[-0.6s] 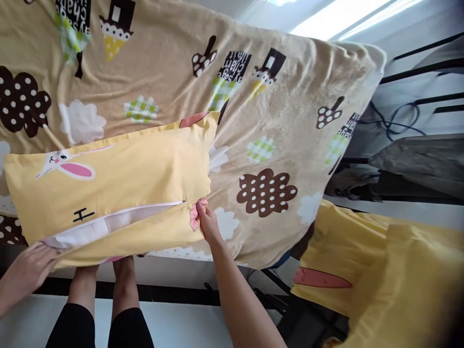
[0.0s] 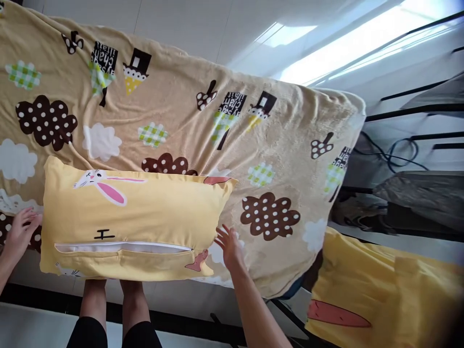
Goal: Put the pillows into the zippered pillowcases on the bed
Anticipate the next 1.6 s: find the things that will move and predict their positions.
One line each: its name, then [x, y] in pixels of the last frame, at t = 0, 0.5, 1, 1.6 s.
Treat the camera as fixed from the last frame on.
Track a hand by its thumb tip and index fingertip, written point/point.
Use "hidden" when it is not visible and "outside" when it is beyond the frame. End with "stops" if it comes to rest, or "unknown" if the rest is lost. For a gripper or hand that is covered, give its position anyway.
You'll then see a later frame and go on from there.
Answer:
pillow in yellow bunny pillowcase: [130, 222] [138, 212] [143, 213] [151, 217]
left hand: [47, 214]/[43, 209] [41, 174]/[39, 182] [63, 162]/[60, 155] [111, 205]/[111, 183]
right hand: [224, 224]/[206, 224] [226, 204]/[221, 211] [229, 199]/[224, 192] [192, 227]/[211, 211]

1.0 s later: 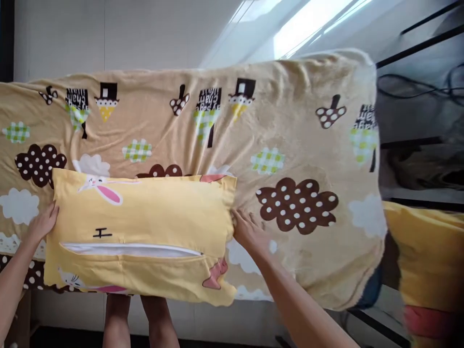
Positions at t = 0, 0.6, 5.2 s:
pillow in yellow bunny pillowcase: [141, 234] [142, 242] [137, 246]
left hand: [58, 198]/[56, 191] [102, 235]/[95, 215] [24, 220]/[27, 215]
right hand: [230, 201]/[226, 193] [193, 243]/[207, 222] [245, 236]/[235, 235]

